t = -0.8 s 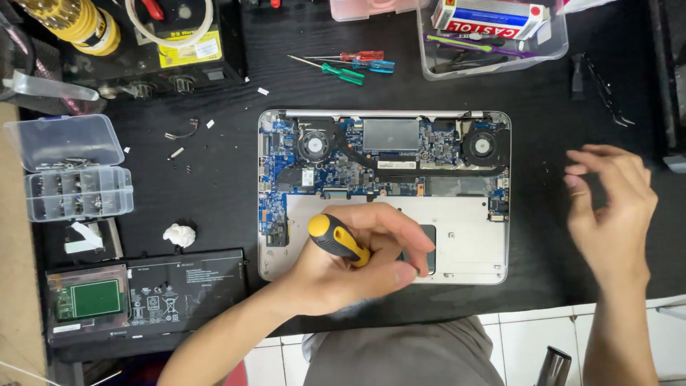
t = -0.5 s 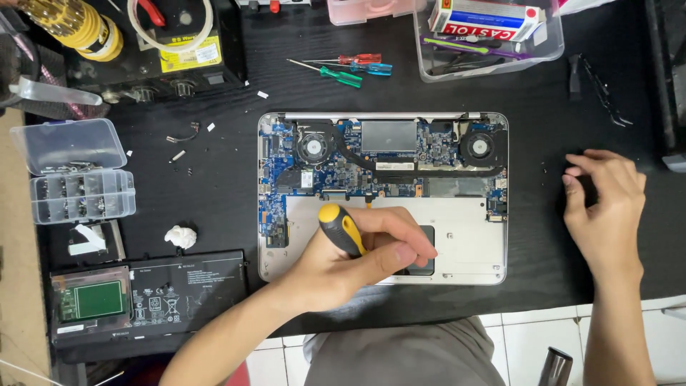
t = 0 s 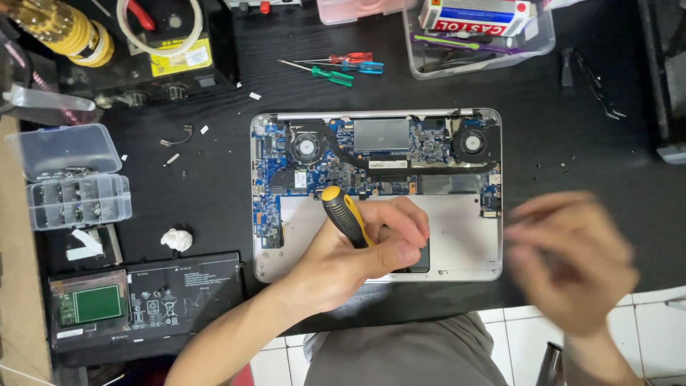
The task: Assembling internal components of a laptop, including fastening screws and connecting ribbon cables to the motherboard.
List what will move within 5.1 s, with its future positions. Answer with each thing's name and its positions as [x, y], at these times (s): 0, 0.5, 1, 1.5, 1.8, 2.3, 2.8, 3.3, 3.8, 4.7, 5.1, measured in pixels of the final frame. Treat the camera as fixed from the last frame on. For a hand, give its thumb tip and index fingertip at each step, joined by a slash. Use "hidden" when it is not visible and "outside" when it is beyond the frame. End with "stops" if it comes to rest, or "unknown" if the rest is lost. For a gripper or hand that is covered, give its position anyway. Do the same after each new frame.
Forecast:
yellow and black screwdriver: [347, 219] [329, 242] [401, 288] [373, 258] [305, 225] [302, 226] [348, 231] [369, 237] [363, 235] [337, 267] [353, 294]
left hand: [414, 253]/[417, 251] [380, 237]/[383, 239] [384, 260]/[390, 267] [376, 248]/[393, 236] [335, 231]/[338, 212] [332, 232]/[336, 216] [368, 234]/[364, 222] [386, 239]/[386, 232] [381, 233]/[380, 230] [354, 267]/[353, 256] [378, 293]/[372, 278]
right hand: [511, 240]/[510, 231] [484, 216]/[475, 215] [469, 222]/[462, 221] [439, 234]/[430, 230] [404, 246]/[400, 243] [395, 234]/[402, 246] [426, 228]/[421, 227] [436, 230]/[429, 229] [433, 232]/[427, 229] [420, 262]/[410, 255] [427, 277]/[418, 270]

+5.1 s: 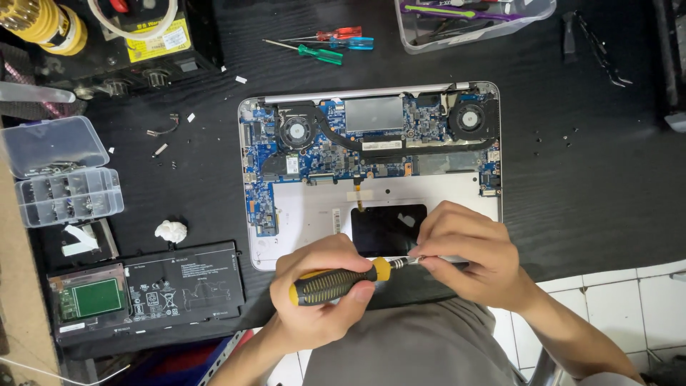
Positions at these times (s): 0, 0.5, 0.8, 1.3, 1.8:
yellow and black screwdriver: [343, 281] [340, 274] [344, 272] [364, 298] [370, 287]
left hand: [370, 279]/[363, 264] [364, 273]/[360, 258] [370, 270]/[365, 256] [396, 288]/[386, 272] [398, 273]/[391, 261]
right hand: [421, 260]/[412, 253] [422, 257]/[425, 255] [432, 254]/[423, 251] [441, 236]/[421, 243] [428, 226]/[404, 231]

